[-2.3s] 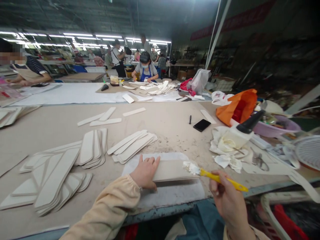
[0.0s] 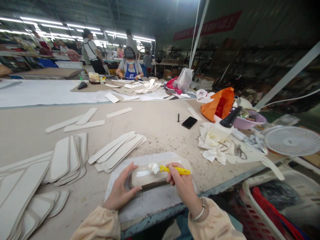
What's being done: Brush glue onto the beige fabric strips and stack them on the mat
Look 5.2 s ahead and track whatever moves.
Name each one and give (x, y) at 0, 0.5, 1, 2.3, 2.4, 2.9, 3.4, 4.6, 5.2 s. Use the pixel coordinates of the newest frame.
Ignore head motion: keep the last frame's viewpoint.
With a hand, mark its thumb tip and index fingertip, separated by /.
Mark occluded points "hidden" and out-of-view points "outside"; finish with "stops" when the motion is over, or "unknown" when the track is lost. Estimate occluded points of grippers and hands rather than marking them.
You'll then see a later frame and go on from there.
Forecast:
yellow glue brush: (169, 169) (197, 164) (155, 179) (189, 172) (182, 176) (154, 177) (184, 170) (201, 159) (204, 163)
narrow cream fabric strip: hidden hidden hidden hidden hidden hidden hidden (116, 141) (176, 184)
left hand: (139, 185)/(133, 163) (139, 186)/(133, 163) (141, 190)/(133, 163) (139, 186)/(133, 164) (139, 186)/(133, 164) (141, 190)/(133, 162) (138, 189)/(133, 164) (105, 152)/(106, 152) (151, 188)/(153, 191)
right hand: (171, 166)/(167, 169) (196, 160)/(194, 164) (156, 173)/(155, 177) (185, 173)/(182, 170) (181, 175)/(178, 173) (154, 174)/(151, 176) (191, 167)/(185, 168) (210, 163)/(205, 160) (204, 167)/(205, 168)

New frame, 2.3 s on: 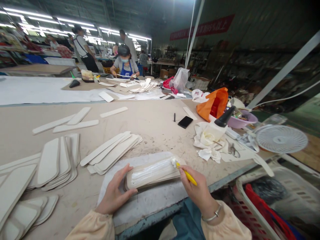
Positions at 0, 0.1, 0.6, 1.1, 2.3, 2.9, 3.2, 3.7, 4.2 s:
yellow glue brush: (185, 172) (178, 177) (149, 178) (180, 170) (196, 159) (199, 163) (193, 164) (188, 159) (185, 158)
narrow cream fabric strip: hidden hidden hidden hidden (109, 142) (171, 185) (160, 182) (158, 171) (157, 172)
left hand: (133, 188)/(128, 165) (134, 188)/(128, 165) (136, 192)/(127, 164) (132, 192)/(127, 165) (97, 154)/(98, 154) (145, 190)/(148, 192) (141, 183)/(143, 173) (138, 172)/(134, 164) (136, 173)/(132, 166)
right hand: (180, 173)/(178, 170) (177, 176)/(173, 174) (149, 175)/(146, 177) (186, 167)/(181, 168) (205, 162)/(200, 160) (199, 167)/(200, 168) (184, 167)/(191, 167) (180, 160)/(185, 160) (178, 160)/(181, 160)

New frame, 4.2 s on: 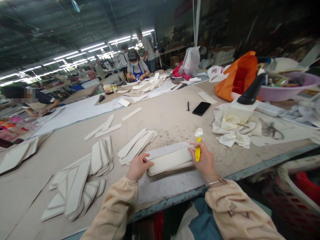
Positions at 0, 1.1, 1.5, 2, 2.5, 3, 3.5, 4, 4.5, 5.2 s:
yellow glue brush: (198, 145) (201, 144) (202, 143) (224, 148) (221, 153) (217, 153) (212, 152) (211, 151) (214, 152) (214, 150)
wide beige fabric strip: (171, 162) (171, 162) (172, 161) (181, 164) (191, 191) (207, 204) (201, 192) (207, 189) (210, 191) (210, 190)
narrow cream fabric strip: (170, 161) (174, 160) (174, 160) (186, 166) (200, 198) (219, 212) (208, 194) (215, 190) stops
left hand: (152, 162)/(150, 157) (152, 161)/(150, 160) (153, 157)/(147, 154) (151, 159)/(152, 153) (175, 200)/(172, 192) (188, 214)/(196, 212) (192, 193)/(192, 191) (199, 191)/(195, 188) (198, 191)/(202, 190) (207, 212)/(208, 201)
right hand: (190, 148)/(194, 148) (193, 151)/(196, 145) (194, 151)/(198, 146) (210, 153)/(221, 152) (210, 159)/(219, 157) (207, 161)/(216, 157) (202, 157)/(211, 156) (203, 154)/(211, 155) (205, 153)/(213, 154) (206, 152)/(213, 153)

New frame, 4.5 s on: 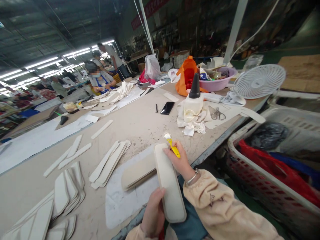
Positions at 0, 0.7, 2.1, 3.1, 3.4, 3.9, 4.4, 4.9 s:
yellow glue brush: (173, 145) (173, 143) (172, 145) hidden hidden hidden (167, 152) (158, 157)
wide beige fabric strip: (170, 183) (169, 181) (166, 186) outside outside outside outside outside
narrow cream fabric strip: (170, 182) (168, 181) (164, 186) outside outside outside outside outside
left hand: (165, 185)/(171, 183) (173, 202)/(176, 191) (167, 187)/(170, 182) (79, 238)/(89, 221) outside/(26, 237) (22, 239)/(15, 239) (101, 230)/(97, 219) (132, 181)/(124, 166)

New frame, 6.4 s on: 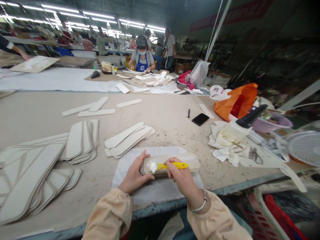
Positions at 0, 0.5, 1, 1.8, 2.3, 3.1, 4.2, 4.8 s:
yellow glue brush: (167, 166) (209, 164) (181, 179) (173, 164) (173, 164) (171, 171) (213, 161) (217, 160)
narrow cream fabric strip: (124, 135) (124, 135) (124, 135) (124, 135) (124, 135) (124, 135) (128, 132) (127, 122)
left hand: (154, 176)/(146, 150) (153, 172)/(146, 150) (153, 173)/(146, 151) (154, 177)/(145, 150) (153, 176)/(145, 150) (153, 175)/(146, 151) (124, 139)/(122, 136) (118, 131)/(117, 133)
right hand: (168, 162)/(166, 166) (210, 160)/(207, 165) (180, 180)/(175, 179) (173, 160)/(171, 164) (174, 161)/(172, 165) (173, 167)/(170, 172) (211, 165)/(208, 159) (212, 164)/(208, 159)

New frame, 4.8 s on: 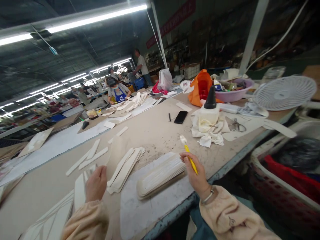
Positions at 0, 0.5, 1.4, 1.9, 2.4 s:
narrow cream fabric strip: (114, 157) (165, 177) (161, 172) stops
left hand: (107, 169)/(109, 170) (149, 182)/(151, 183) (144, 180)/(143, 175) (144, 180)/(144, 178) (143, 180)/(143, 178)
right hand: (186, 160)/(183, 156) (181, 161)/(189, 158) (176, 160)/(182, 158) (179, 160)/(180, 154) (179, 160)/(182, 155)

